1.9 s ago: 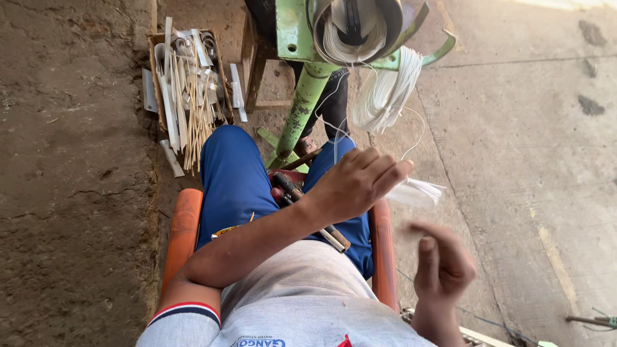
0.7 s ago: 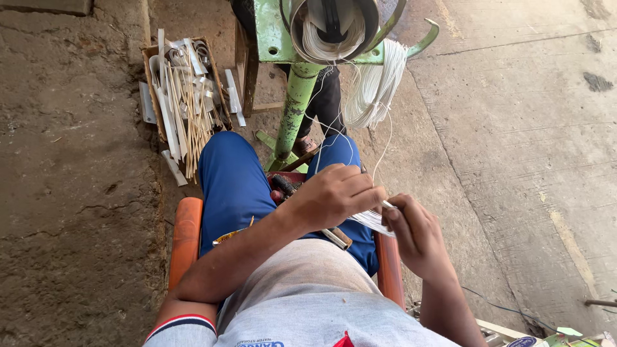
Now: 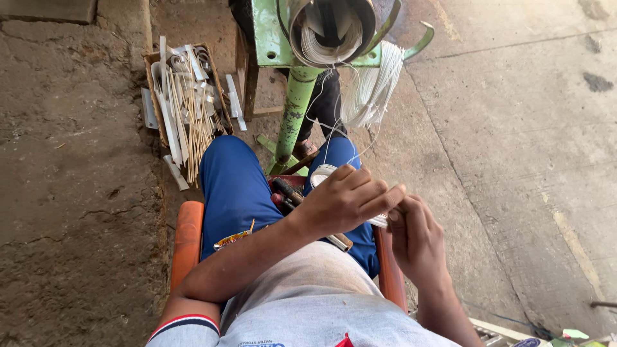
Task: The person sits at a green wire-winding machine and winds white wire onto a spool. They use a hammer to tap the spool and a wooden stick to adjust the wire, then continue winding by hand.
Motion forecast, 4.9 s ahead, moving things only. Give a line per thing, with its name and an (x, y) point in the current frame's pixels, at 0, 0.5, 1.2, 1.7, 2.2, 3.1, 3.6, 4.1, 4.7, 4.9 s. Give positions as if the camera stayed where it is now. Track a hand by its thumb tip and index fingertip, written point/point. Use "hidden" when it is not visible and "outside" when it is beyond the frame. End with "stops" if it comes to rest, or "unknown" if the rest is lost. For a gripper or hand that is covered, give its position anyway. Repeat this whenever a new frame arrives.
coil of white wire: (352, 196) (364, 205) (332, 195) (301, 187) (302, 193) (304, 191) (303, 195) (313, 209) (308, 201) (307, 195)
left hand: (386, 202)/(400, 189) (376, 200)/(387, 190) (283, 172)/(314, 185) (287, 201)/(305, 217) (255, 186)/(280, 208) (279, 195)/(305, 210) (288, 213)/(304, 212) (297, 220)/(328, 184) (306, 216)/(319, 158) (301, 208)/(314, 162)
right hand: (395, 212)/(393, 205) (413, 227)/(395, 227) (377, 209)/(363, 205) (328, 180)/(325, 139) (351, 182)/(349, 174) (303, 167)/(298, 148) (317, 178)/(313, 158) (320, 171)/(312, 157) (310, 239)/(346, 165) (318, 219)/(342, 172)

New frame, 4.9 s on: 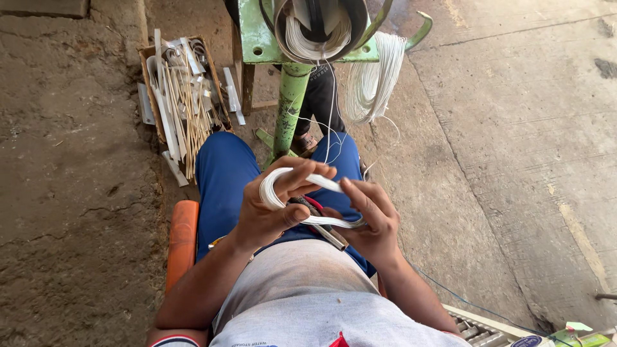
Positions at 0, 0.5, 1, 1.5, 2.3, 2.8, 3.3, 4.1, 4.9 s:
coil of white wire: (308, 197) (313, 199) (313, 204) (307, 195) (309, 191) (312, 183) (307, 153) (316, 143) (329, 164)
left hand: (302, 213)/(315, 163) (302, 208)/(324, 158) (278, 196)/(305, 216) (277, 190)/(309, 203) (300, 199)/(315, 189) (308, 178)/(338, 136) (295, 119)/(334, 106) (313, 120)/(345, 96) (311, 175)/(324, 170)
right hand: (321, 219)/(346, 172) (329, 215)/(336, 199) (328, 261)/(340, 173) (330, 196)/(335, 169) (337, 170)/(328, 160) (342, 153)/(346, 140) (310, 195)/(344, 133) (324, 181)/(350, 133) (364, 137)/(362, 139)

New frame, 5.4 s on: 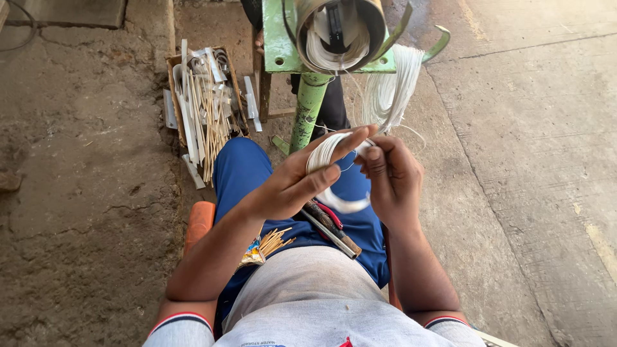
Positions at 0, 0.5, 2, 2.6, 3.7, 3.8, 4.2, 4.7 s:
coil of white wire: (339, 169) (337, 136) (365, 130) (366, 120) (364, 104) (365, 100) (356, 87) (361, 73)
cylindrical metal motor stator: (339, 29) (339, 29) (339, 29) (339, 29) (339, 29) (339, 29) (339, 29) (353, 19)
left hand: (333, 173)/(360, 133) (327, 112)/(357, 79) (365, 88)/(402, 65) (366, 75)/(398, 57) (349, 71)/(367, 75) (334, 76)/(349, 53) (339, 108)/(351, 64) (340, 79)/(351, 33)
right hand: (371, 148)/(368, 144) (370, 137)/(375, 110) (398, 122)/(403, 94) (403, 112)/(396, 79) (415, 95)/(402, 54) (412, 86)/(404, 49) (390, 71)/(381, 34) (399, 43)/(400, 18)

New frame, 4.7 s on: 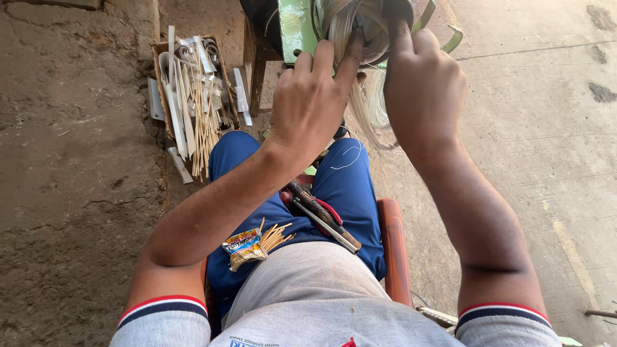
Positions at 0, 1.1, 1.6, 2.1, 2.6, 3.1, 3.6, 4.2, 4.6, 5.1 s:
coil of white wire: (364, 72) (386, 90) (404, 93) (401, 93) (398, 88) (400, 88) (374, 95) (374, 77) stops
left hand: (342, 77)/(358, 32) (346, 95)/(357, 70) (303, 56)/(352, 23) (313, 51)/(349, 31) (309, 48)/(365, 16) (322, 63)/(349, 40) (346, 97)/(366, 73) (343, 72)/(358, 40) (341, 76)/(353, 43) (344, 75)/(356, 46)
right hand: (404, 45)/(405, 20) (423, 79)/(425, 49) (427, 81)/(437, 52) (423, 82)/(432, 54) (424, 76)/(431, 52) (429, 73)/(434, 45) (402, 75)/(395, 43) (400, 49)/(402, 19) (401, 41)/(404, 28) (398, 46)/(399, 27)

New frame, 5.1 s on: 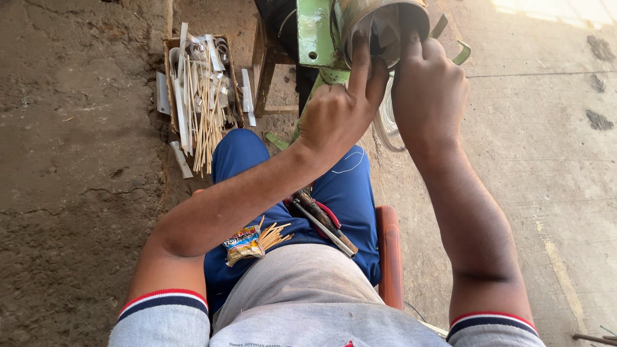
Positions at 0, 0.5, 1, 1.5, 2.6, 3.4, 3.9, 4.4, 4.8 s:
coil of white wire: (384, 82) (380, 79) (379, 82) (381, 77) (382, 83) (389, 82) (375, 72) (341, 71) (339, 69)
cylindrical metal motor stator: (382, 26) (381, 22) (385, 23) (380, 27) (382, 30) (388, 37) (373, 25) (352, 29) (352, 27)
left hand: (356, 81)/(371, 53) (351, 67)/(375, 41) (347, 79)/(367, 53) (343, 71)/(352, 54) (350, 69)/(357, 52) (352, 63)/(358, 52) (355, 50)/(361, 27) (336, 35)/outside (336, 27)/outside
right hand: (411, 57)/(414, 38) (410, 52)/(415, 35) (411, 46)/(415, 36) (411, 76)/(415, 41) (413, 84)/(403, 46) (428, 63)/(415, 18) (399, 63)/(410, 56) (379, 63)/(389, 56) (383, 61)/(390, 44)

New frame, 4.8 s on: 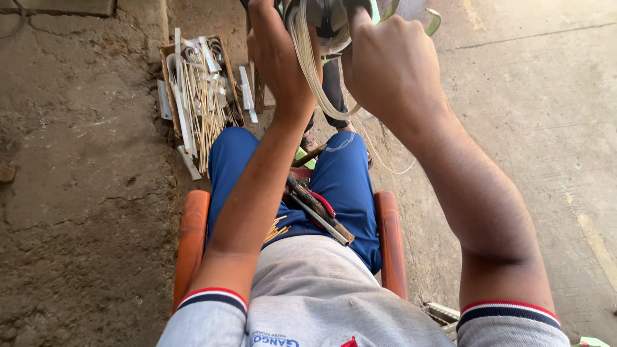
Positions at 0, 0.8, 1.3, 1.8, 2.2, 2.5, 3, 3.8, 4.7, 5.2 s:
coil of white wire: (320, 60) (324, 62) (336, 62) (350, 62) (359, 62) (355, 65) (354, 59) (358, 56) (364, 60) (366, 61)
cylindrical metal motor stator: (328, 16) (330, 19) (335, 19) (347, 20) (346, 19) (346, 23) (336, 17) (339, 13) (346, 12) (354, 15)
left hand: (313, 18)/outside (319, 15)/outside (307, 51)/(316, 34) (319, 51)/(320, 43) (314, 65)/(328, 48) (315, 65)/(326, 46) (317, 66)/(326, 43) (321, 60)/(334, 39) (321, 60)/(327, 36) (323, 57)/(326, 41)
right hand: (363, 47)/(369, 29) (362, 50)/(369, 36) (362, 56)/(371, 28) (379, 57)/(379, 17) (377, 66)/(382, 24) (376, 66)/(382, 26) (377, 64)/(371, 34) (373, 52)/(363, 26) (384, 55)/(377, 22) (407, 50)/(409, 27)

